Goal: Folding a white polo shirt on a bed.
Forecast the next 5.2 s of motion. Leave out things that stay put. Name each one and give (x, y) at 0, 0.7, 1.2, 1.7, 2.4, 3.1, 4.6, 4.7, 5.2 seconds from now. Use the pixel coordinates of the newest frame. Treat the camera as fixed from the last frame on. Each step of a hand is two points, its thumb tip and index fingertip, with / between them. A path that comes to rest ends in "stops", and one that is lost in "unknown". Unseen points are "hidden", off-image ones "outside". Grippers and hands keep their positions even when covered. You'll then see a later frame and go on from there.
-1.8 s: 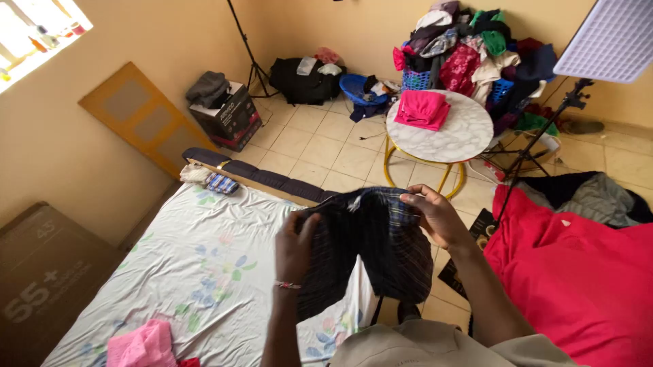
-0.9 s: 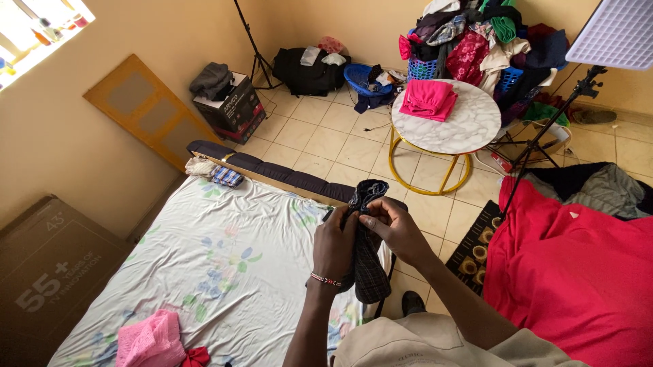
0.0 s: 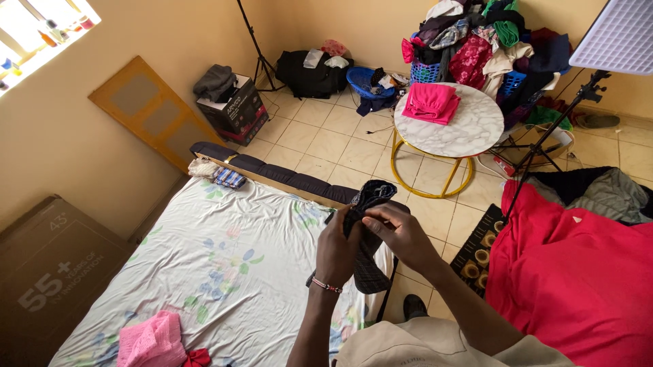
dark blue plaid boxer shorts: (367, 240) (361, 259) (372, 240) (339, 232) (408, 245) (419, 229) (326, 264) (311, 252) (289, 264)
left hand: (359, 223)/(350, 206) (340, 226)/(341, 211) (335, 219)/(333, 204) (383, 238)/(368, 211) (359, 206)/(356, 194) (388, 215)/(386, 213) (298, 262)/(293, 257) (285, 261)/(277, 255) (334, 322)/(327, 313)
right hand: (367, 221)/(364, 216) (373, 243)/(375, 220) (379, 220)/(389, 190) (371, 217)/(368, 215) (412, 223)/(406, 211) (451, 198)/(446, 185) (345, 231)/(340, 224) (334, 225)/(324, 217) (348, 264)/(338, 258)

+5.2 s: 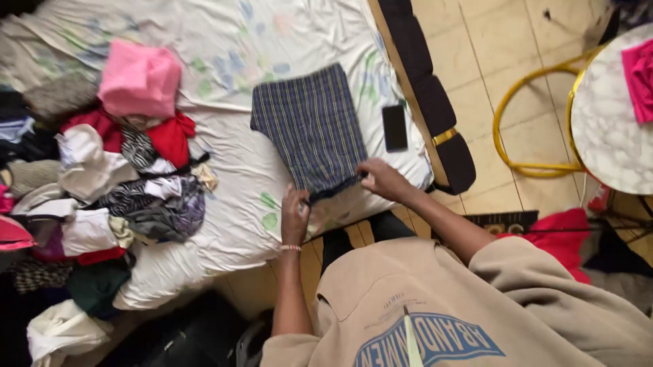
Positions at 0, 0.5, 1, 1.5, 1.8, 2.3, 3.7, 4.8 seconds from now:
dark blue plaid boxer shorts: (311, 131) (332, 158) (329, 149) (321, 151) (318, 146) (331, 146) (348, 137) (344, 126)
left hand: (308, 209)/(309, 198) (319, 210)/(316, 205) (307, 147)/(302, 147) (297, 138)/(295, 140) (279, 147)/(279, 146) (282, 161)/(286, 164) (358, 138)/(352, 117) (361, 138)/(356, 119)
right hand: (362, 183)/(358, 170) (369, 196)/(367, 190) (347, 131)/(354, 131) (340, 123)/(347, 125) (348, 117)/(354, 112) (320, 145)/(323, 137) (364, 137)/(369, 134) (350, 130)/(360, 113)

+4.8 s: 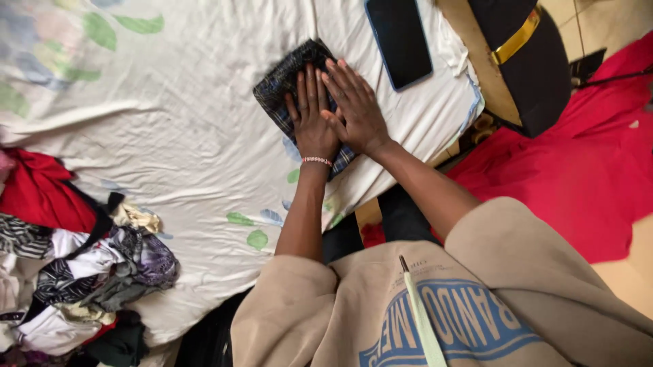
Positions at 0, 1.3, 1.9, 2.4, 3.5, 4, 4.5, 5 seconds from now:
dark blue plaid boxer shorts: (306, 102) outside outside hidden hidden hidden hidden hidden
left hand: (340, 101)/(318, 71) (386, 250)/(383, 235) outside outside unknown
right hand: (323, 111)/(325, 70) (471, 216)/(450, 189) outside outside unknown

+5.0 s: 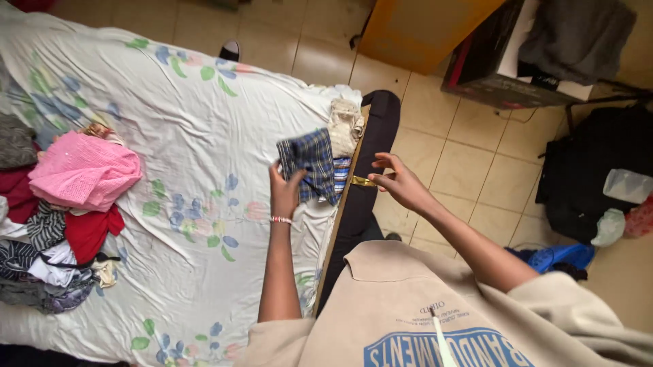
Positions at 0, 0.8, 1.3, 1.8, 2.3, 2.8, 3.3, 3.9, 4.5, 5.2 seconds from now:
dark blue plaid boxer shorts: (308, 165) (302, 124) (299, 160) stops
left hand: (304, 171)/(287, 160) (288, 146)/(280, 145) (289, 167)/(288, 162) (281, 284)/(282, 265) outside outside outside outside outside outside
right hand: (373, 175)/(380, 152) (356, 172)/(358, 162) (359, 191)/(361, 179) (431, 347)/(411, 318) outside outside outside outside outside outside

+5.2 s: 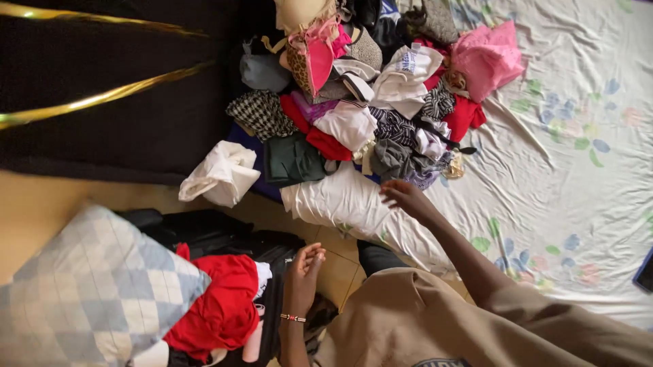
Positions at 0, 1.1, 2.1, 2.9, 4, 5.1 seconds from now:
white polo shirt: (347, 124) (408, 224) outside outside outside outside
left hand: (320, 257)/(319, 246) (355, 247)/(360, 240) outside outside outside outside
right hand: (387, 189)/(382, 187) (465, 245)/(455, 229) outside outside outside outside

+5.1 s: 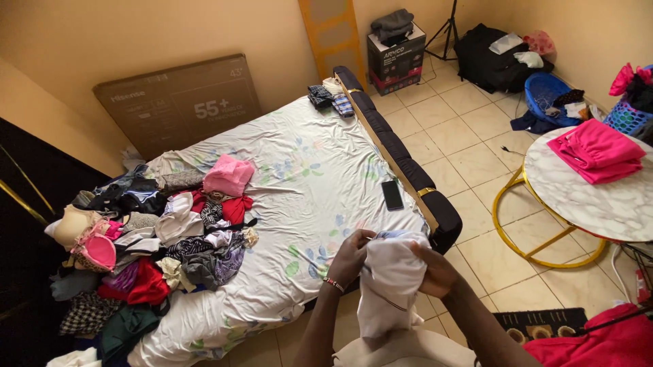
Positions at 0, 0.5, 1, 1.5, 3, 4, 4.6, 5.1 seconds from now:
white polo shirt: (392, 277) (404, 272) (388, 259) (383, 278) (385, 277) (380, 247) (408, 223) (376, 274)
left hand: (373, 243)/(376, 238) (384, 271)/(391, 266) (355, 230)/(371, 230) (348, 236)/(376, 235) (409, 276)/(416, 269) (332, 218)/(337, 218) (375, 252)/(378, 246) (352, 228)/(363, 224)
right hand: (412, 244)/(386, 247) (423, 234)/(394, 238) (418, 253)/(406, 247) (386, 262)/(392, 221) (385, 243)/(375, 243) (433, 203)/(416, 189) (448, 194)/(428, 186) (396, 250)/(386, 245)

